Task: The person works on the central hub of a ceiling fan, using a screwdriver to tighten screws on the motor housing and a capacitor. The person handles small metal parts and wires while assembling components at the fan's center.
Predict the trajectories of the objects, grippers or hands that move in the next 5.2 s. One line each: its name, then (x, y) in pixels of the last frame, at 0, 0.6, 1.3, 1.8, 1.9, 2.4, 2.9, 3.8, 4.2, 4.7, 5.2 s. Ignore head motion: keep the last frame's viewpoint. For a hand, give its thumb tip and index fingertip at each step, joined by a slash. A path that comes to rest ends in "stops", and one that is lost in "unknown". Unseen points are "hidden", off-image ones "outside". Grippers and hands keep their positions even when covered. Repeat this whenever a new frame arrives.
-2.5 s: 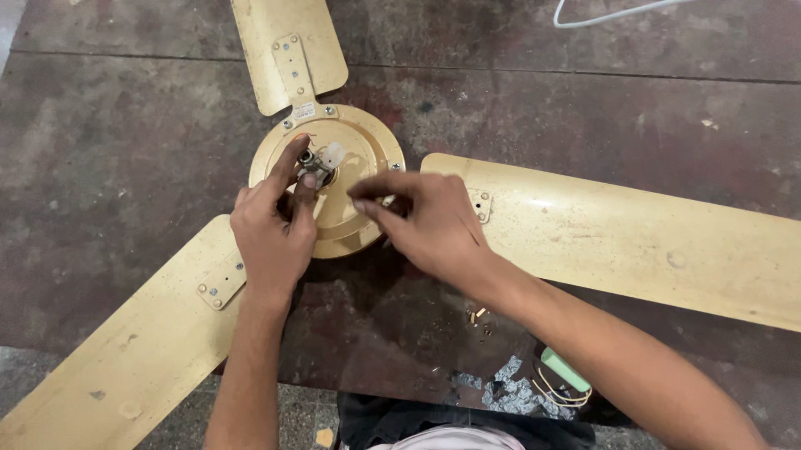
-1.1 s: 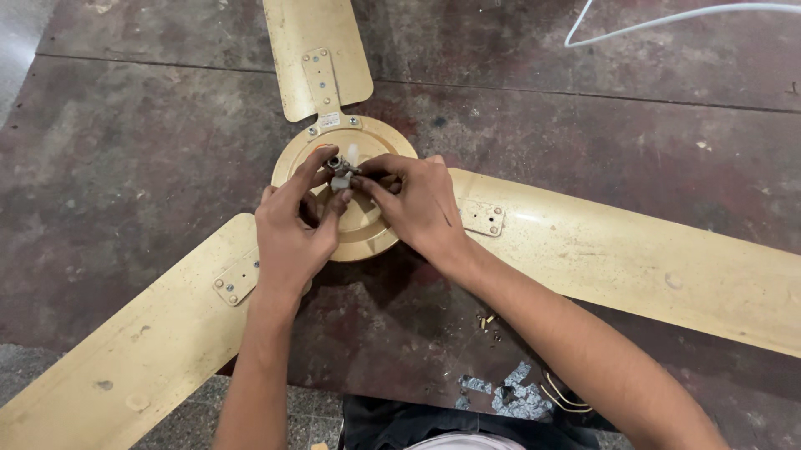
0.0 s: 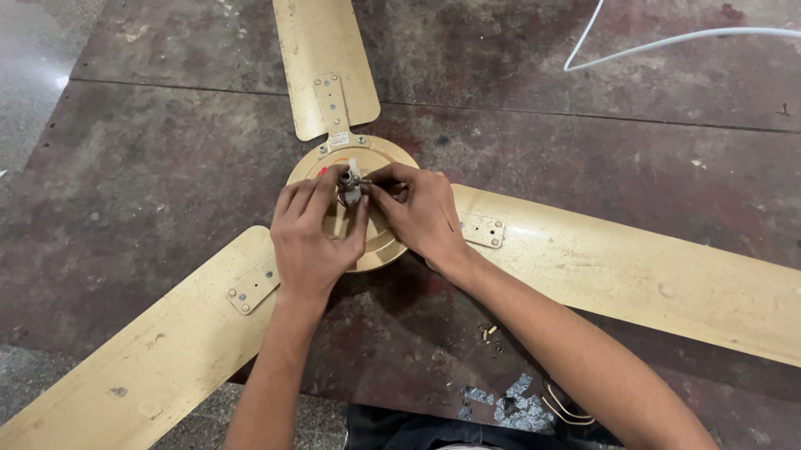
left hand: (359, 200)/(339, 164) (352, 210)/(343, 163) stops
right hand: (370, 185)/(372, 175) (367, 192)/(369, 186) (367, 189)/(369, 182) (368, 202)/(368, 183) (368, 201)/(366, 182) (365, 190)/(369, 179) (365, 193)/(365, 182) (366, 205)/(364, 185) stops

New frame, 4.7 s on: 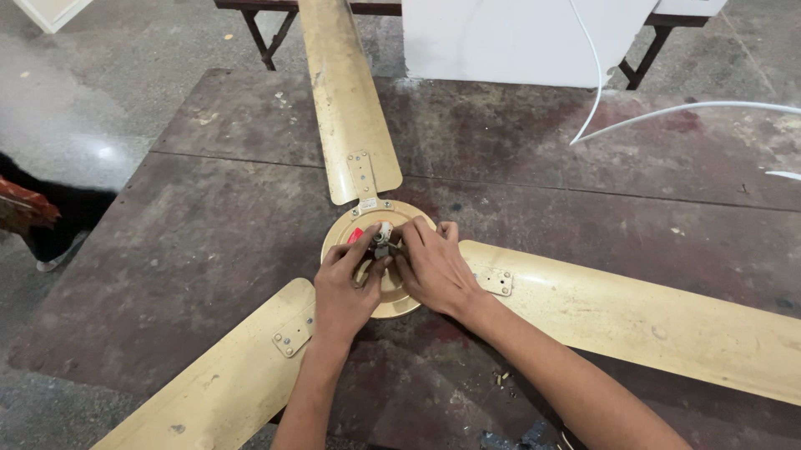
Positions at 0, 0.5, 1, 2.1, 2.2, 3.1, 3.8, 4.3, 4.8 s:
black-handled screwdriver: hidden hidden hidden hidden (518, 332) (423, 257) (421, 258) (424, 265) (434, 262)
right hand: (397, 256)/(396, 236) (398, 253)/(398, 236) (411, 243)/(415, 231) (553, 368)/(525, 336) (532, 349)/(513, 322) (438, 271)/(420, 249) (421, 256)/(417, 250) (417, 257)/(416, 248) (442, 277)/(431, 252)

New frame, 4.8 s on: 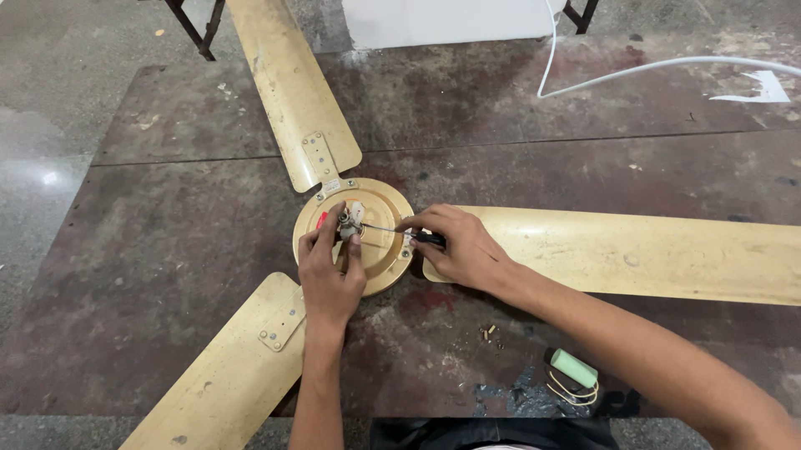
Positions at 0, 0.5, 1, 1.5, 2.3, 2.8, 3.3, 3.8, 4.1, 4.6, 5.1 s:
right hand: (417, 248)/(402, 224) (413, 248)/(396, 227) (413, 251)/(396, 229) (413, 249)/(394, 228) (399, 243)/(410, 225) (396, 244)/(410, 223) (401, 244)/(408, 224) (403, 241)/(411, 219) (404, 238)/(416, 234) (401, 233)/(410, 226) (404, 234)/(412, 224)

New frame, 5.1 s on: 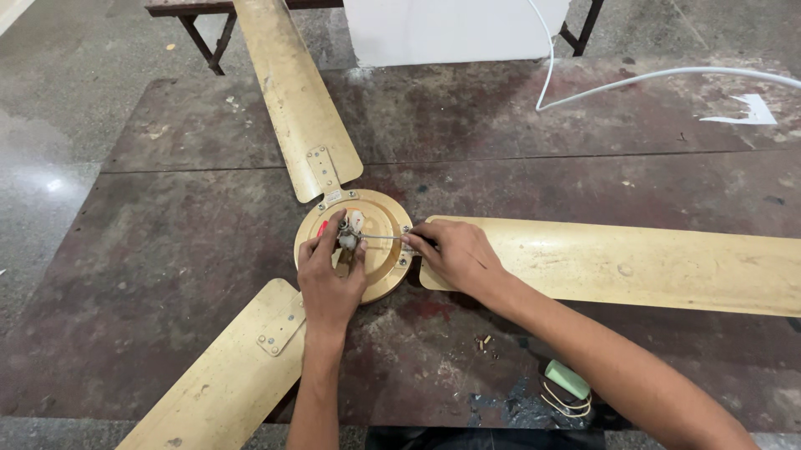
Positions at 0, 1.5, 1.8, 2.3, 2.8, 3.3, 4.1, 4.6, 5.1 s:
right hand: (405, 241)/(413, 232) (399, 250)/(415, 235) (399, 238)/(404, 234) (399, 252)/(412, 237) (395, 248)/(398, 241) (394, 258)/(393, 240) (398, 235)/(388, 255) (392, 255)/(401, 244) (393, 246)/(399, 255)

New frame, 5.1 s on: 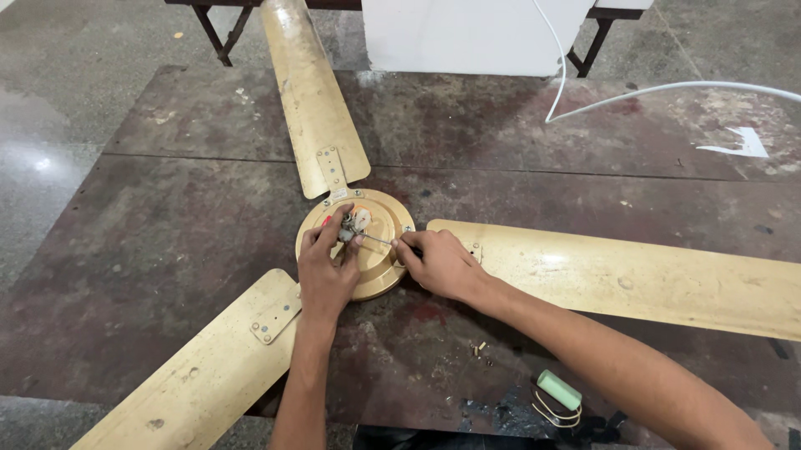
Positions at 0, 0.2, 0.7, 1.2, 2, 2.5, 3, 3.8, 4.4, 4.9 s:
black-handled screwdriver: (396, 245) (395, 247) (394, 249) (396, 251) (398, 248) (496, 282) (553, 366) (472, 274) (407, 216) (342, 186)
green capacitor with wires: (559, 390) (559, 390) (559, 390) (559, 390) (559, 390) (559, 390) (559, 390) (453, 269) (377, 226) (314, 204)
left hand: (360, 239)/(347, 205) (359, 240)/(346, 205) (357, 244)/(346, 208) (361, 243)/(349, 208) (363, 245)/(348, 207) (369, 247)/(348, 210) (369, 245)/(345, 208) (356, 253)/(343, 229) (343, 255)/(338, 231) (352, 257)/(335, 242)
right hand: (396, 245)/(401, 255) (393, 239)/(393, 266) (392, 253)/(396, 253) (396, 254)/(398, 258) (401, 243)/(397, 268) (494, 293)/(490, 289) (545, 404)/(547, 352) (451, 280)/(456, 249) (388, 230)/(385, 205) (324, 199)/(316, 180)

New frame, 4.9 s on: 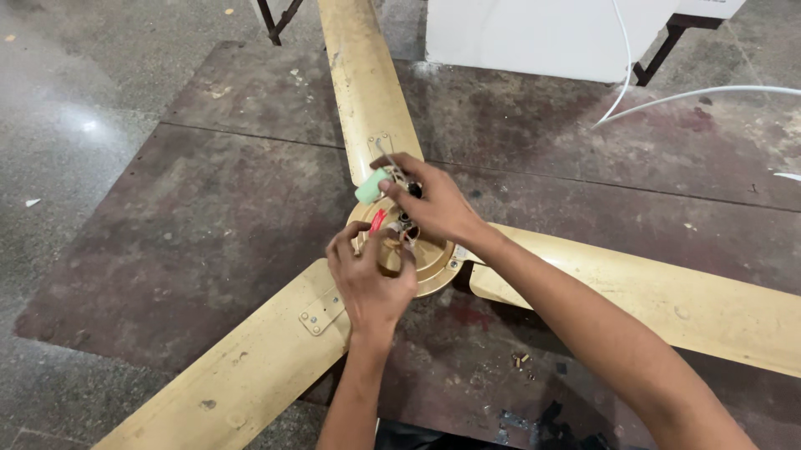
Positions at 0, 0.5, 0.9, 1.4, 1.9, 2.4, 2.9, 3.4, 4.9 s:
black-handled screwdriver: (399, 172) (392, 182) (390, 176) (388, 178) (382, 192) (388, 195) (404, 195) (424, 199) (430, 248)
green capacitor with wires: (372, 188) (381, 211) (384, 215) (383, 218) (389, 232) (389, 235) (387, 230) (386, 233) (388, 225)
left hand: (400, 246)/(384, 229) (405, 254)/(391, 245) (404, 253)/(393, 251) (405, 254)/(394, 251) (405, 254)/(389, 250) (394, 252)/(386, 246) (396, 257)/(388, 255) (398, 258)/(395, 246) (386, 256)/(378, 248)
right hand: (380, 184)/(373, 163) (383, 199)/(380, 190) (376, 198)/(379, 198) (372, 199)/(368, 208) (364, 206)/(379, 221) (365, 207)/(391, 222) (390, 198)/(397, 207) (403, 204)/(400, 221) (427, 252)/(404, 232)

